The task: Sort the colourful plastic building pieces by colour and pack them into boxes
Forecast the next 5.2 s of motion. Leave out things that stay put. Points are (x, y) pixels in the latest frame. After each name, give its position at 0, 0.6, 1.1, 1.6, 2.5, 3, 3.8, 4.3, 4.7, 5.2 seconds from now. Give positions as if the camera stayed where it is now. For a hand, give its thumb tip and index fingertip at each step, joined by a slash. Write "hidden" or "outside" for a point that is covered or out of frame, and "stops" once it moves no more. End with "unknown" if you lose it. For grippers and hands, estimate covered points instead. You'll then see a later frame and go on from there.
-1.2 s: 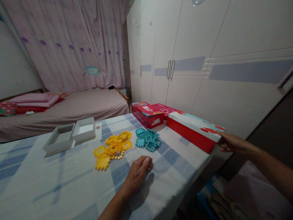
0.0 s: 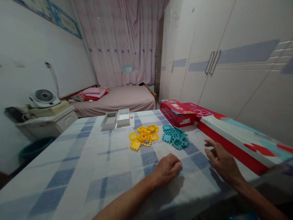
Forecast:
small white box base: (123, 117) (123, 117) (123, 117) (129, 109) (184, 139) (206, 140) (212, 142) stops
small white box lid with grey interior: (109, 120) (109, 120) (110, 118) (116, 115) (155, 138) (123, 138) (109, 148) stops
left hand: (181, 164)/(184, 170) (116, 126)/(116, 120) (117, 124)/(118, 123) (124, 118)/(124, 119) (167, 157)/(170, 159) (130, 153)/(143, 143) (135, 149)/(137, 143) (158, 153)/(161, 155) stops
right hand: (207, 150)/(205, 141) (197, 150)/(195, 147) (197, 151)/(195, 149) (197, 150)/(195, 148) (188, 152)/(186, 144) (223, 145)/(215, 139) (215, 147)/(213, 148) (174, 140)/(177, 126) (170, 141)/(172, 129) (179, 135)/(181, 133)

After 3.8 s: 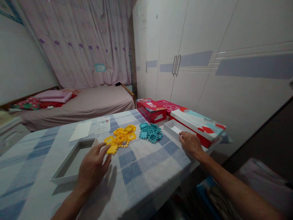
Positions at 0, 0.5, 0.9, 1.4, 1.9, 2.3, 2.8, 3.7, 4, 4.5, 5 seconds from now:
large handful of teal building pieces: (152, 134) (152, 134) (149, 134) (153, 130) (173, 119) (172, 123) (170, 126) stops
left hand: (110, 154)/(112, 147) (136, 152)/(139, 152) stops
right hand: (181, 135)/(180, 136) (150, 136)/(151, 123) (146, 138)/(148, 127) (154, 130)/(156, 128) (175, 119)/(179, 117) (172, 124)/(174, 120) (180, 133)/(180, 135) (145, 130)/(150, 125) (147, 130)/(150, 126) (146, 124)/(148, 121) (140, 127)/(142, 124)

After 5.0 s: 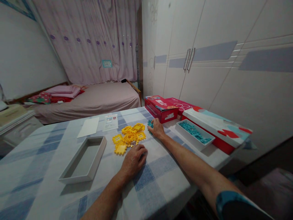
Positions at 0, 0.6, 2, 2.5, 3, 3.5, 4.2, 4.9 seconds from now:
small handful of teal building pieces: (151, 125) (157, 123) (207, 132) hidden hidden hidden hidden hidden
single teal building piece: hidden (154, 129) (154, 129) (154, 129) (153, 129) (183, 122) (188, 127) hidden
left hand: (146, 154)/(149, 153) (146, 154)/(148, 153) (146, 155)/(149, 153) (146, 155)/(149, 153) (146, 155)/(149, 153) (146, 154)/(149, 153) (146, 155)/(149, 153) (135, 152)/(137, 148)
right hand: (149, 126)/(151, 123) (152, 123)/(153, 120) (197, 135)/(193, 132) (194, 130)/(190, 128) (151, 133)/(150, 127) (179, 125)/(179, 119) (185, 128)/(182, 127) (187, 149)/(182, 148)

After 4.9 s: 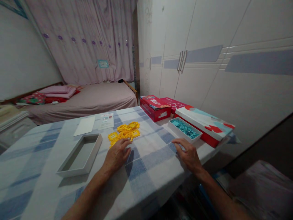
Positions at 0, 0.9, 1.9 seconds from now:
small white box lid with grey interior: (81, 155) (123, 140) (186, 120)
left hand: (129, 147)/(131, 144) (121, 146)/(119, 142) (145, 154)/(149, 154)
right hand: (176, 143)/(173, 143) (163, 157)/(161, 144) (182, 123)/(189, 119)

